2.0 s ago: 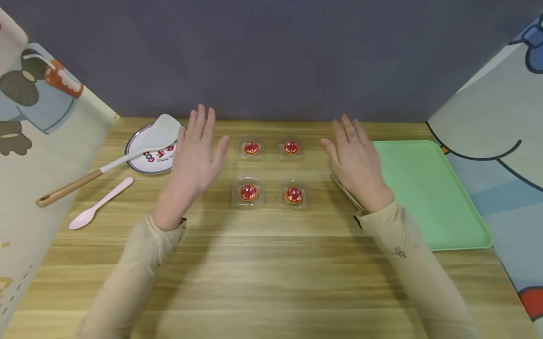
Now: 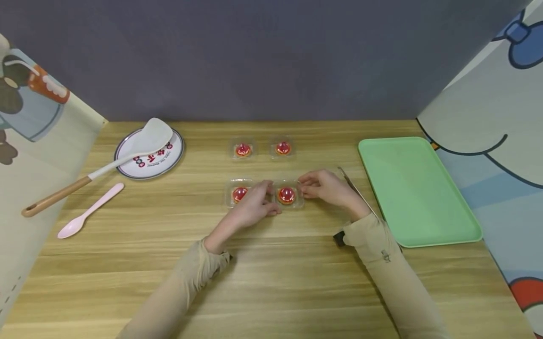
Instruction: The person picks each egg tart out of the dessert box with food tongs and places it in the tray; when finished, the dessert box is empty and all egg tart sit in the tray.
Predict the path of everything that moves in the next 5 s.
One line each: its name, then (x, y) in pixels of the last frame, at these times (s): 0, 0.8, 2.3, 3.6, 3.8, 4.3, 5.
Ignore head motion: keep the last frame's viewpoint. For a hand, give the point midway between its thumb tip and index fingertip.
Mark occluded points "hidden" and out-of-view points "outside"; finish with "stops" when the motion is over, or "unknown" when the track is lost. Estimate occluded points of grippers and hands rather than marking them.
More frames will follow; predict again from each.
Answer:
clear plastic dessert box lid: (287, 194) (287, 194) (286, 194) (302, 185) (310, 193) (321, 216) (323, 229)
left hand: (279, 195) (279, 197) (277, 197) (289, 190) (296, 196) (309, 209) (311, 225)
right hand: (303, 185) (302, 187) (303, 188) (324, 183) (332, 184) (336, 204) (332, 216)

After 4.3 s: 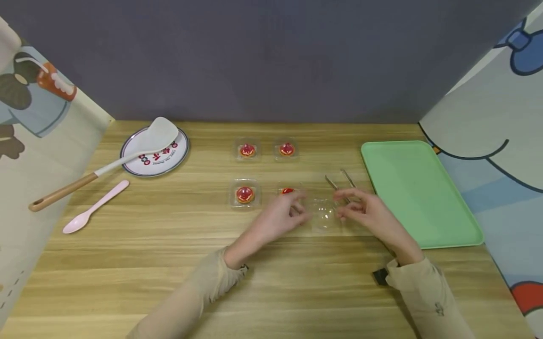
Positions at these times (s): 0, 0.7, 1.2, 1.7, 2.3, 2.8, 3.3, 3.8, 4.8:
clear plastic dessert box lid: (325, 216) (326, 229) (324, 228) (323, 228) (323, 228) (323, 228) hidden hidden hidden
left hand: (313, 209) (314, 225) (311, 222) (274, 197) (228, 181) (226, 187) (232, 194) stops
right hand: (339, 205) (335, 216) (336, 213) (339, 193) (294, 180) (267, 178) (261, 182) (258, 185) (259, 187)

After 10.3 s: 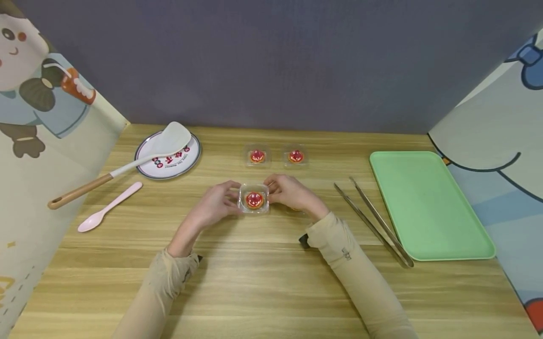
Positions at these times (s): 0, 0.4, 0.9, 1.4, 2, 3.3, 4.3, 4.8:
clear plastic dessert box lid: (254, 199) (253, 198) (253, 197) (252, 197) (242, 190) (208, 194) (207, 204) (206, 204)
left hand: (242, 201) (242, 200) (243, 200) (241, 199) (229, 192) (193, 187) (193, 200) (193, 200)
right hand: (266, 194) (267, 193) (266, 192) (264, 191) (255, 184) (224, 182) (221, 194) (218, 193)

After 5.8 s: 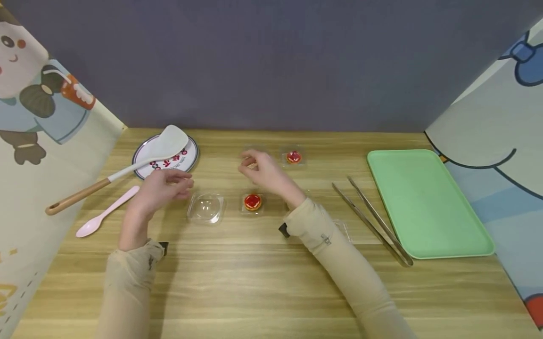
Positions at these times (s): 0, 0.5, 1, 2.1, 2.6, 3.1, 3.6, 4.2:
left hand: (192, 180) (208, 161) (232, 161) (241, 159) stops
right hand: (240, 162) (258, 143) (267, 139) (270, 146) (268, 149) (267, 157) stops

